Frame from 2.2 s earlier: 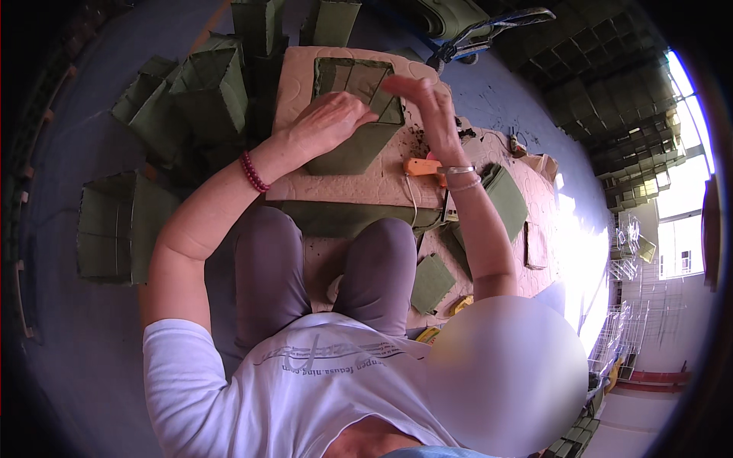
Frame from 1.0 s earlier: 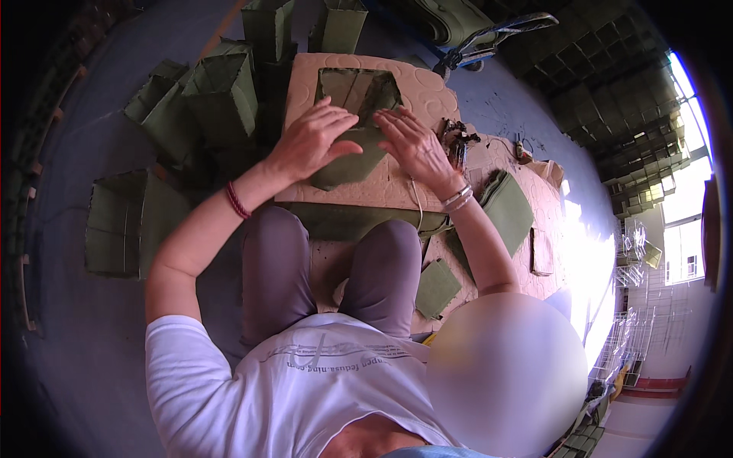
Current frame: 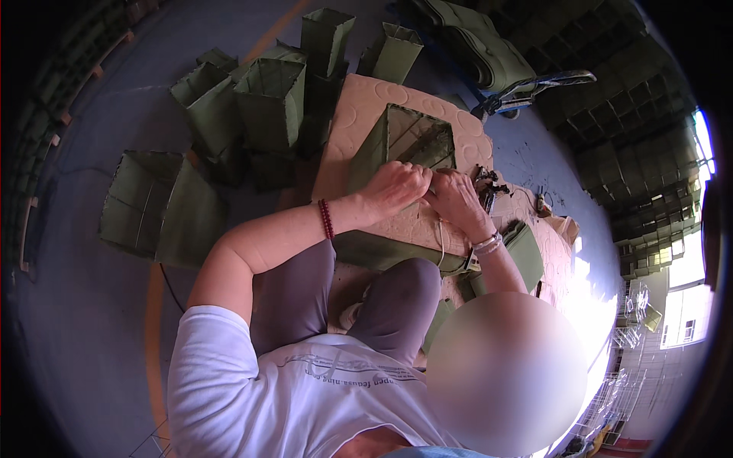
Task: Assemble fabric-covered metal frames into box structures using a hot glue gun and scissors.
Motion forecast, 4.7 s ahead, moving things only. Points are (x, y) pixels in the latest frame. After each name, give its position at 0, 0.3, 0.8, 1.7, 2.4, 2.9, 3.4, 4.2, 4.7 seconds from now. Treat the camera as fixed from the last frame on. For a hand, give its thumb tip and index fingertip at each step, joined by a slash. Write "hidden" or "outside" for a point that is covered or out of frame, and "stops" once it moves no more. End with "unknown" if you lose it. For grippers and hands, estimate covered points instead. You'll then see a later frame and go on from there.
green fabric-covered wire frame box: (403, 147) (400, 149) (408, 140) (415, 132) (423, 129) (425, 120) (426, 119) (420, 150) (424, 137)
left hand: (417, 192)/(414, 179) (391, 155)/(385, 134) (416, 179)/(403, 162) (409, 163)/(405, 159) (409, 154)/(411, 149) (411, 143)/(417, 131) (412, 141)/(422, 130) (422, 198)/(437, 185) (415, 174)/(425, 166)
right hand: (423, 195)/(431, 182) (410, 152)/(419, 158) (405, 196)/(427, 173) (422, 168)/(424, 158) (422, 160)/(425, 156) (418, 156)/(431, 133) (466, 120)/(462, 116) (464, 145)/(472, 157) (464, 153)/(465, 168)

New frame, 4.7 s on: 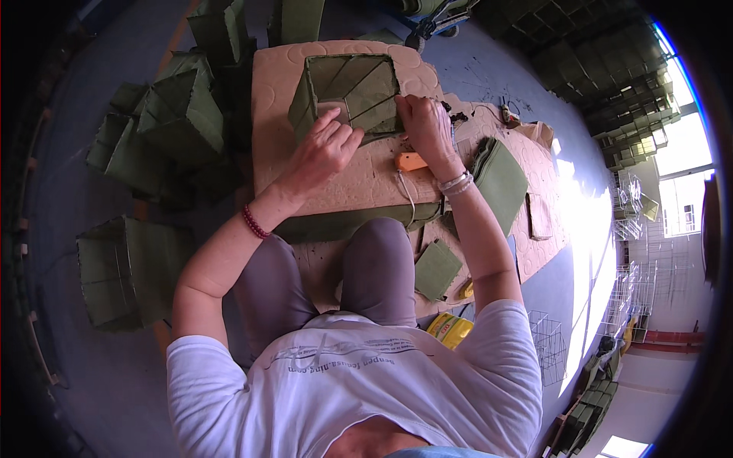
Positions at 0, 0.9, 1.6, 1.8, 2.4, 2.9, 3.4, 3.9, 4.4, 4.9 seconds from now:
green fabric-covered wire frame box: (346, 98) (329, 89) (323, 97) (320, 96) (331, 94) (325, 96) (324, 93) (323, 93) (323, 92) (333, 98)
black-handled scissors: hidden hidden (416, 77) (386, 32) (411, 55) (417, 61) (393, 56) (381, 56) (396, 47) (408, 68)
left hand: (348, 144)/(356, 132) (298, 40)/(291, 24) (325, 58)/(329, 44) (329, 66)/(329, 55) (327, 69)/(324, 66) (334, 61)/(324, 70) (339, 62)/(340, 63) (339, 66)/(342, 66) (273, 41)/(270, 38) (299, 68)/(299, 61)
right hand: (399, 99)/(406, 115) (366, 108)/(369, 101) (413, 85)/(405, 76) (370, 47)/(379, 38) (430, 71)/(424, 46) (435, 80)/(436, 57) (420, 53)/(419, 51) (405, 53)/(402, 51) (385, 64)/(396, 54) (389, 80)/(400, 74)

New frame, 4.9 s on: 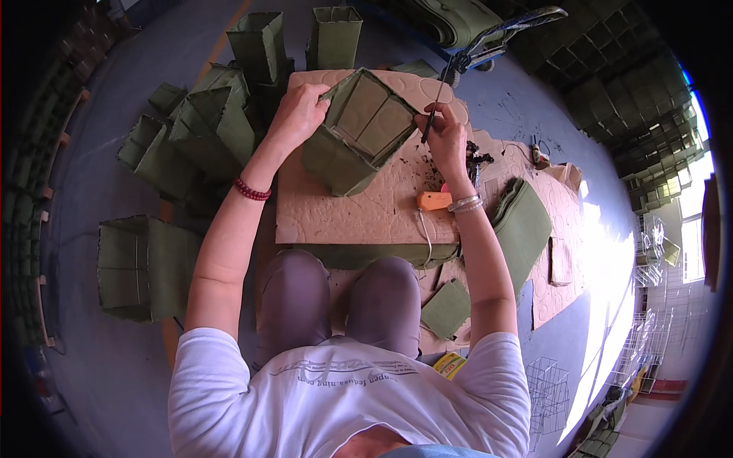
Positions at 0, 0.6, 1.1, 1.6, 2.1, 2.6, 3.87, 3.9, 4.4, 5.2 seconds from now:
green fabric-covered wire frame box: (359, 132) (367, 174) (362, 201) (360, 201) (360, 201) (345, 191) (350, 202) stops
black-handled scissors: (435, 106) (402, 234) (352, 247) (354, 250) (354, 256) (404, 243) (361, 276) (361, 275) (355, 268) (360, 261)
left hand: (327, 99)/(328, 91) (316, 173)/(317, 156) (311, 205)/(312, 181) (307, 205)/(309, 180) (308, 205)/(309, 181) (305, 192)/(292, 163) (317, 200)/(312, 166) (317, 201)/(312, 167) unknown
right hand: (415, 118)/(427, 112) (426, 225)/(383, 252) (354, 245)/(336, 272) (352, 255)/(341, 279) (346, 268)/(341, 282) (373, 238)/(410, 216) (351, 305)/(377, 291) (350, 305)/(377, 293) (350, 294)/(378, 285) (355, 292)/(383, 278)

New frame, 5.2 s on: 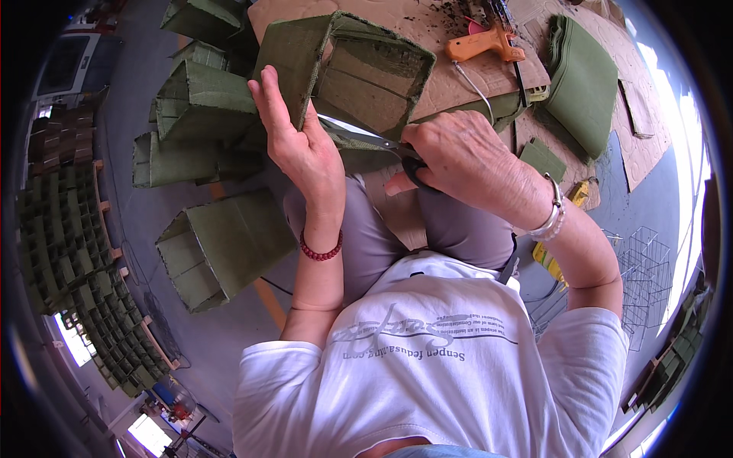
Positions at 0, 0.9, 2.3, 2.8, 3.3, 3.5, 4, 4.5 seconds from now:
green fabric-covered wire frame box: (346, 82) (343, 81) (325, 44) (320, 42) (329, 48) (324, 45) stops
black-handled scissors: (392, 147) (406, 142) (427, 6) (424, 7) outside (421, 7) outside outside
left hand: (306, 99)/(270, 68) (296, 95)/(258, 66) (363, 22)/(366, 21) outside outside outside outside outside
right hand: (399, 188)/(432, 158) (411, 180)/(443, 146) (401, 31)/(407, 18) (399, 33)/(404, 20) (405, 13)/outside (420, 39)/(413, 0) outside outside

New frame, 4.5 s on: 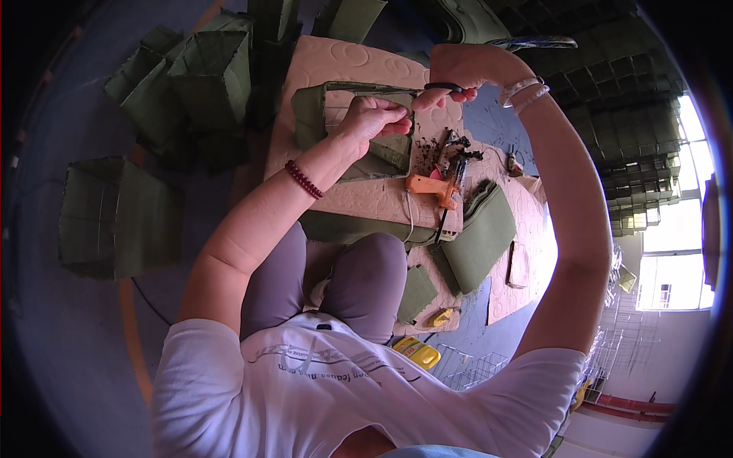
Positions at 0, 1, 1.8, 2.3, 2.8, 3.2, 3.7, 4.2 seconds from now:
green fabric-covered wire frame box: (354, 128) (351, 107) (358, 96) (349, 89) (349, 87) (354, 95) (351, 97) (332, 128)
black-handled scissors: (428, 88) (412, 119) (429, 123) (407, 128) (380, 135) (380, 135) (380, 135) hidden
left hand: (403, 109)/(408, 113) (396, 95)/(396, 102) (352, 138)/(350, 128) (351, 119)/(338, 121) (340, 98)/(340, 90) (357, 95)/(350, 92) (351, 88)/(344, 81) (260, 92)/(268, 102)
right hand: (416, 107)/(456, 103) (391, 127)/(400, 129) (410, 133)/(417, 131) (411, 71)/(406, 78) (408, 63)/(410, 59) (385, 107)/(390, 103) (368, 91)/(367, 78) (426, 153)/(404, 142)

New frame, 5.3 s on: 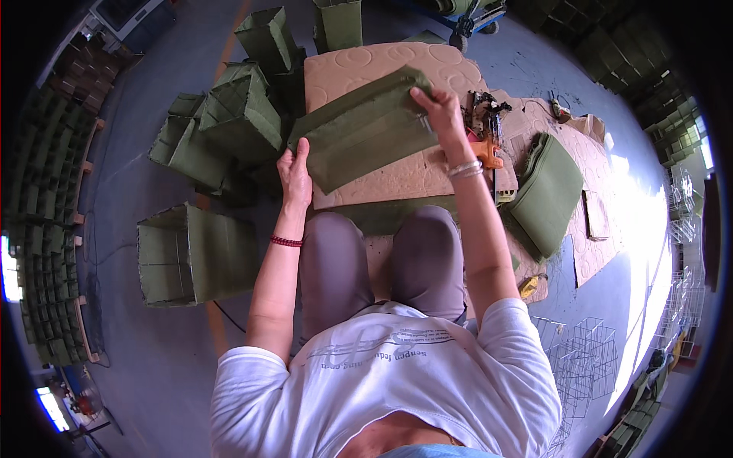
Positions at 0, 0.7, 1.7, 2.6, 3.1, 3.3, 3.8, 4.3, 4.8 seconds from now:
green fabric-covered wire frame box: (362, 128) (367, 130) (355, 121) (376, 125) (371, 99) (371, 102) (366, 97) (361, 93) (361, 91)
orange hot glue gun: (483, 151) (483, 151) (483, 151) (474, 144) (501, 151) (498, 156) (476, 171) stops
left hand: (300, 141)/(308, 143) (359, 164)/(354, 141) (373, 172)/(360, 161) (359, 65)/(358, 61) (344, 59)/(338, 54) (346, 61)/(341, 56) (338, 48)/(335, 45) (326, 64)/(328, 41) (314, 12)/(319, 11)
right hand: (411, 90)/(410, 94) (381, 137)/(376, 117) (408, 85)/(409, 82) (477, 129)/(469, 134) (492, 143)/(495, 133) (503, 136)/(495, 128) (483, 152)/(472, 148) stops

